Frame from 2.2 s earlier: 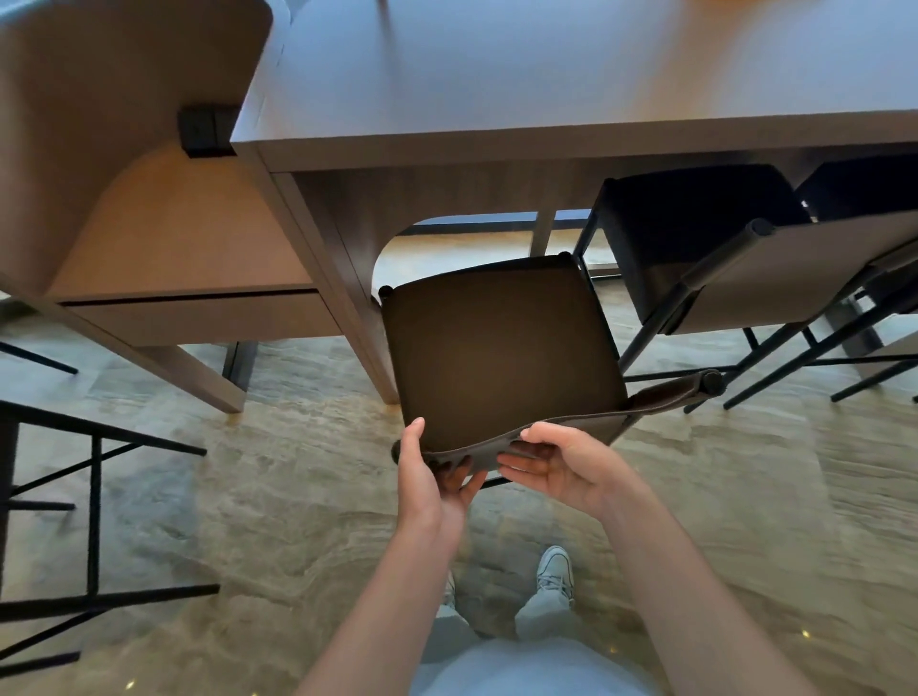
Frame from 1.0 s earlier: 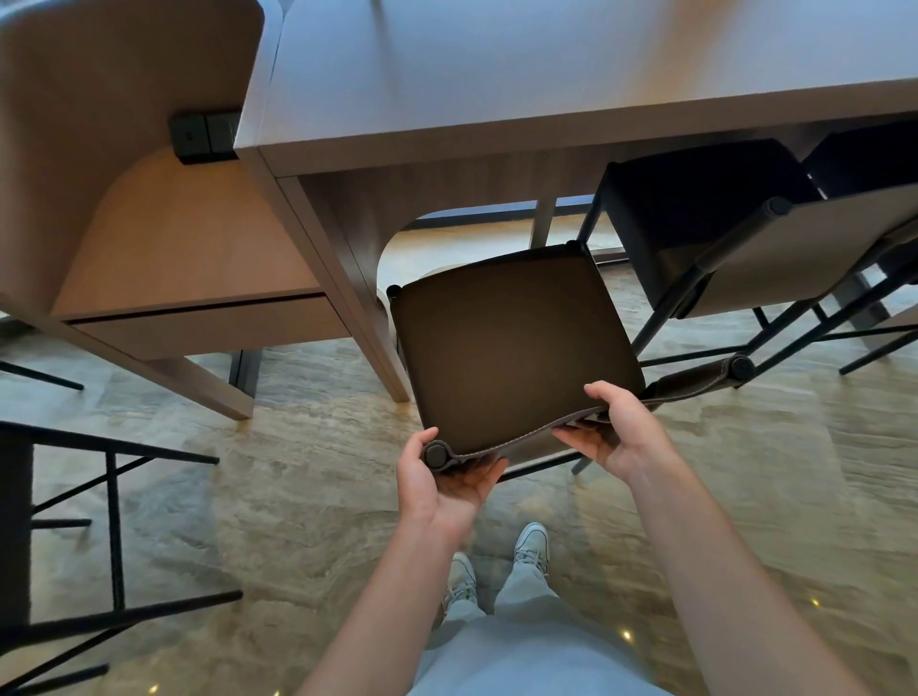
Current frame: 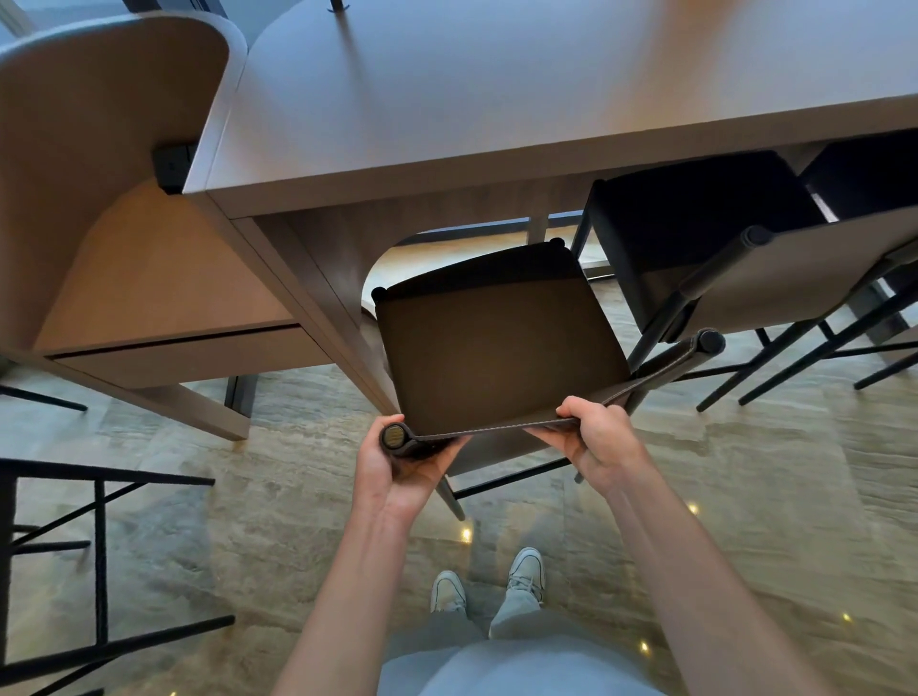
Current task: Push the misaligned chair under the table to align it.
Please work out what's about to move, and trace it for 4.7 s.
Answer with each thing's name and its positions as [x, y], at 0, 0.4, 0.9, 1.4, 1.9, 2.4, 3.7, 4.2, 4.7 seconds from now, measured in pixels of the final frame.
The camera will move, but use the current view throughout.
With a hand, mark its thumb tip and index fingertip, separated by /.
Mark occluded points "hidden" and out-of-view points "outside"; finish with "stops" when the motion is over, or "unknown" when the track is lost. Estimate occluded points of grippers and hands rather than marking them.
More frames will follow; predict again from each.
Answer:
dark brown high chair: [505, 359] [499, 341] [496, 348] [495, 351] [495, 347] [497, 350] [493, 337] [489, 314] [484, 311]
left hand: [418, 411]/[437, 401] [397, 373]/[418, 368] [394, 387]/[412, 389] [390, 392]/[418, 403] [387, 390]/[421, 405] [388, 390]/[420, 402] [388, 360]/[411, 363] [375, 292]/[400, 291] [367, 277]/[388, 283]
right hand: [555, 415]/[544, 402] [524, 389]/[516, 375] [517, 394]/[519, 383] [512, 399]/[506, 387] [513, 397]/[511, 386] [516, 398]/[518, 387] [505, 374]/[511, 374] [484, 305]/[481, 295] [469, 298]/[479, 292]

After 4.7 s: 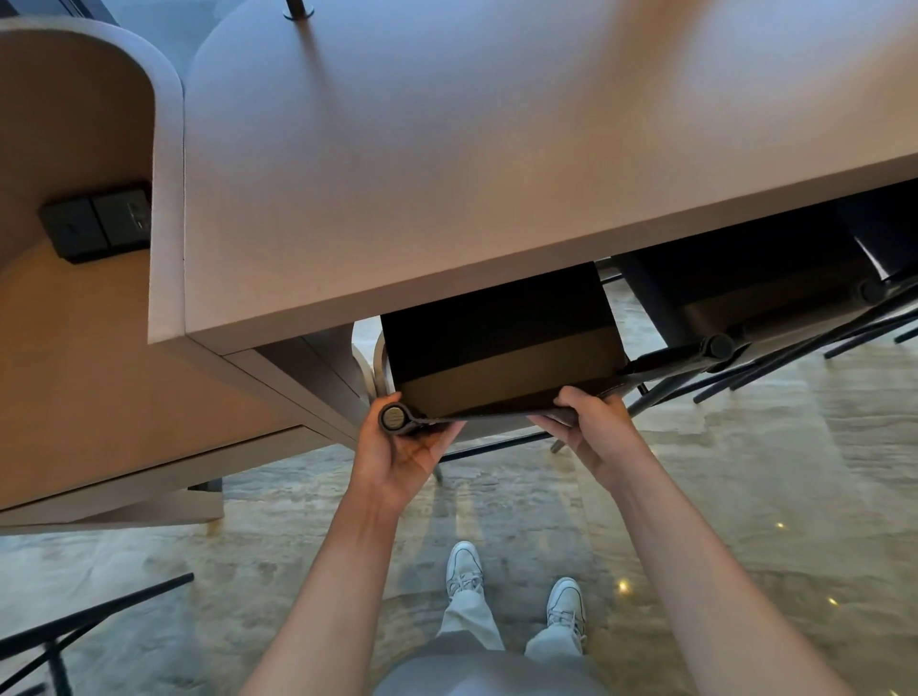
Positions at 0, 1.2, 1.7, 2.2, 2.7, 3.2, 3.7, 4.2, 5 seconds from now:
dark brown high chair: [505, 359] [500, 355] [500, 348] [511, 339] [503, 341] stops
left hand: [417, 393]/[439, 390] [552, 395]/[548, 380] [561, 398]/[562, 387] [605, 382]/[608, 375] [502, 358]/[499, 303] outside unknown
right hand: [549, 400]/[552, 384] [695, 332]/[688, 331] [702, 326]/[687, 335] [667, 353]/[642, 358] [689, 298]/[633, 266] [303, 518]/[272, 432] unknown

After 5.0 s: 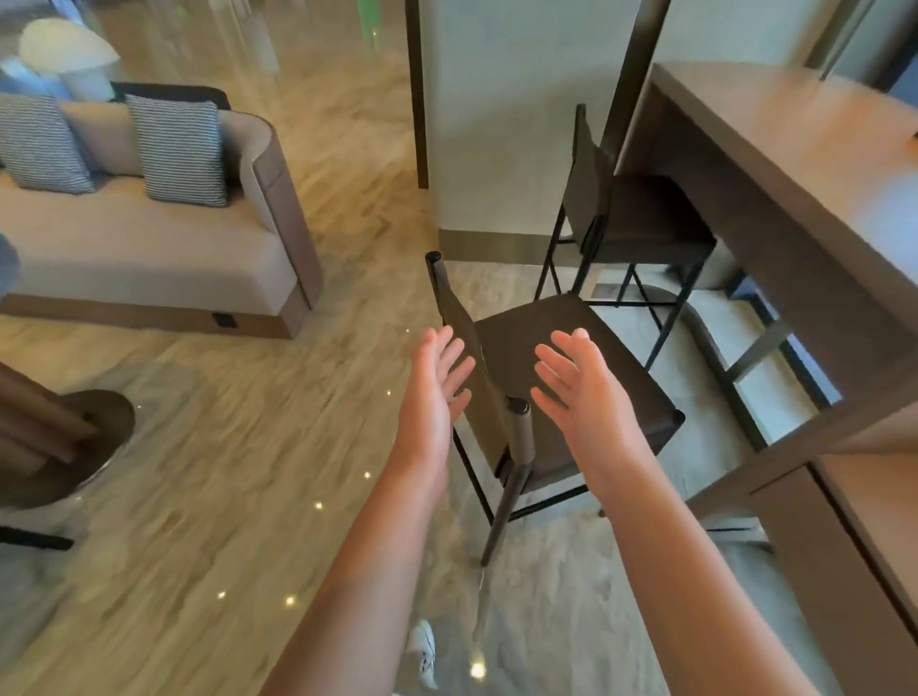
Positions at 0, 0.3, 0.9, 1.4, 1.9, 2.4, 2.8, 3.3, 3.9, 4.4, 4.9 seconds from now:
dark brown high chair: [538, 395] [538, 395] [538, 395] [538, 395] [538, 395] [538, 395] [538, 395] [538, 395] [540, 385] [544, 385] [581, 385]
left hand: [426, 333]/[451, 325] [419, 275]/[447, 275] [450, 229]/[472, 237] [488, 212]/[513, 227] [497, 225]/[521, 240] [513, 242]/[535, 261] [537, 267]/[564, 291] [483, 297]/[496, 319] [486, 330]/[484, 344] [476, 345]/[489, 347] [560, 365]/[573, 358]
right hand: [571, 332]/[550, 331] [537, 292]/[525, 297] [542, 234]/[527, 243] [562, 232]/[554, 241] [568, 258]/[564, 266] [584, 270]/[582, 280] [610, 309]/[605, 315] [540, 393]/[543, 411] [524, 403]/[522, 419] [526, 399]/[527, 407] [640, 405]/[635, 414]

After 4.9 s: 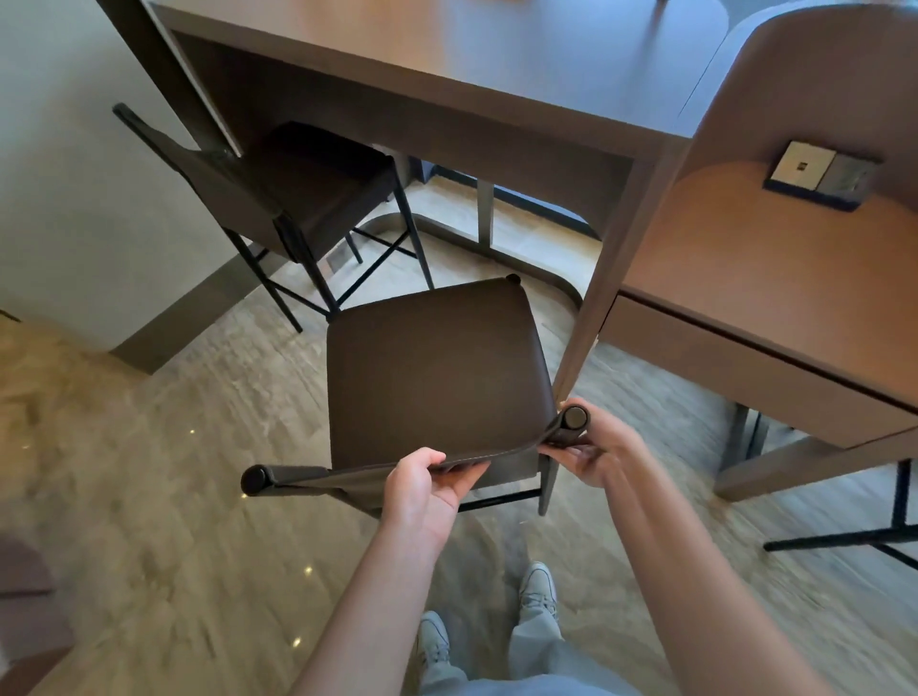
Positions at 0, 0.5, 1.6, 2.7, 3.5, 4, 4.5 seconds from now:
dark brown high chair: [438, 390] [479, 370] [453, 375] [440, 365] [383, 290] [354, 278] [348, 280]
left hand: [452, 459]/[455, 438] [522, 424]/[526, 411] [323, 445]/[387, 459] [365, 428]/[398, 433] [299, 297]/[313, 303] [259, 281]/[280, 296] [251, 282]/[276, 301]
right hand: [545, 411]/[543, 416] [601, 378]/[592, 389] [458, 417]/[467, 432] [451, 418]/[445, 405] [351, 328]/[349, 320] [297, 301]/[294, 298] [293, 304]/[297, 314]

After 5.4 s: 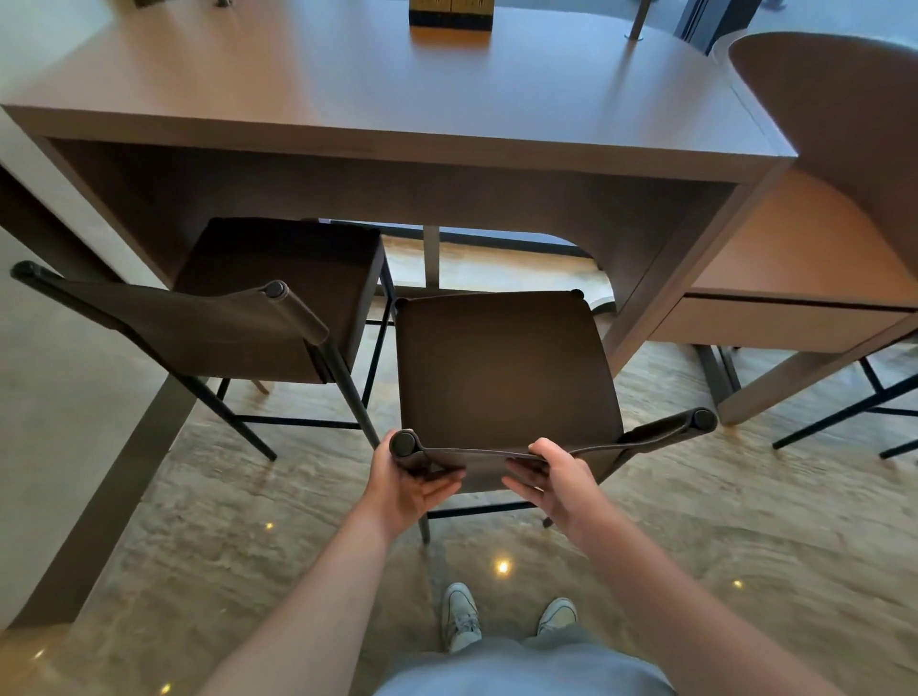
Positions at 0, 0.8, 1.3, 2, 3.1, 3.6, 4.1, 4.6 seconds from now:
dark brown high chair: [505, 385] [537, 378] [583, 367] [621, 299] [632, 299] [575, 307] [565, 308] [576, 278]
left hand: [415, 433]/[444, 451] [492, 424]/[486, 439] [603, 420]/[605, 420] [659, 349]/[666, 336] [596, 363]/[599, 378] [538, 371]/[563, 378] [543, 371]/[559, 385] [522, 338]/[535, 356]
right hand: [523, 447]/[522, 453] [667, 401]/[643, 418] [667, 400]/[642, 420] [689, 318]/[670, 328] [639, 334]/[628, 350] [601, 338]/[605, 350] [627, 321]/[624, 337] [641, 321]/[630, 314]

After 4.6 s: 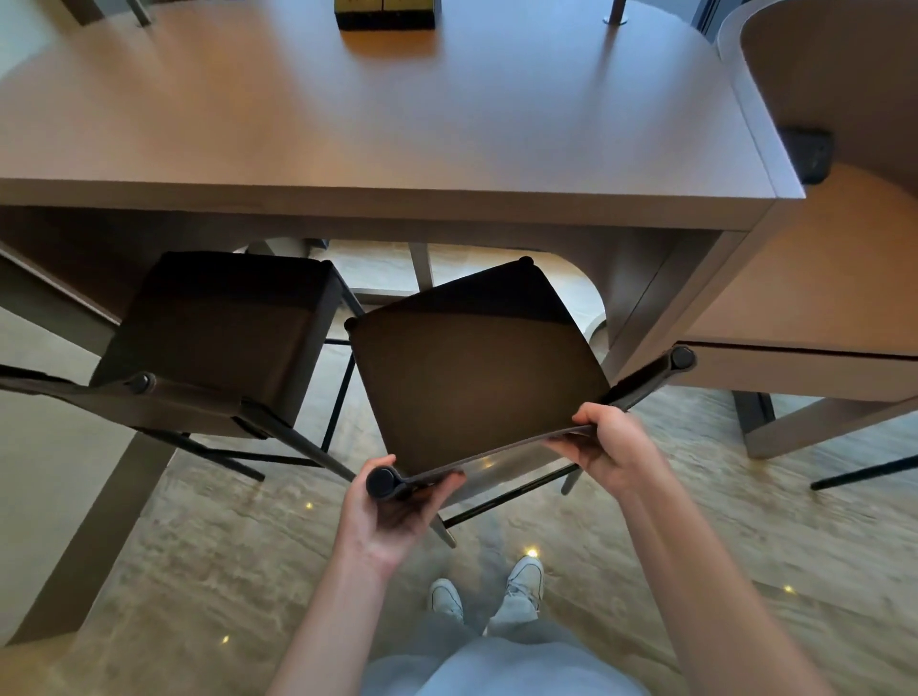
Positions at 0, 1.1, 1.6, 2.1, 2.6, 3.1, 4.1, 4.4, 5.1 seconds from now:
dark brown high chair: [480, 376] [473, 326] [477, 326] [476, 317] [480, 318] [491, 302] stops
left hand: [408, 453]/[443, 458] [356, 257]/[386, 293] [330, 285]/[377, 306] [411, 280]/[398, 294] [387, 303]/[400, 305] [292, 269]/[321, 267] outside/[42, 284] outside outside
right hand: [570, 425]/[560, 412] [482, 306]/[482, 295] [486, 296]/[487, 302] [516, 309]/[521, 307] [516, 300]/[512, 310] [407, 264]/[411, 275] [121, 303]/[157, 300] [65, 318]/[100, 315] [12, 315]/[43, 319]

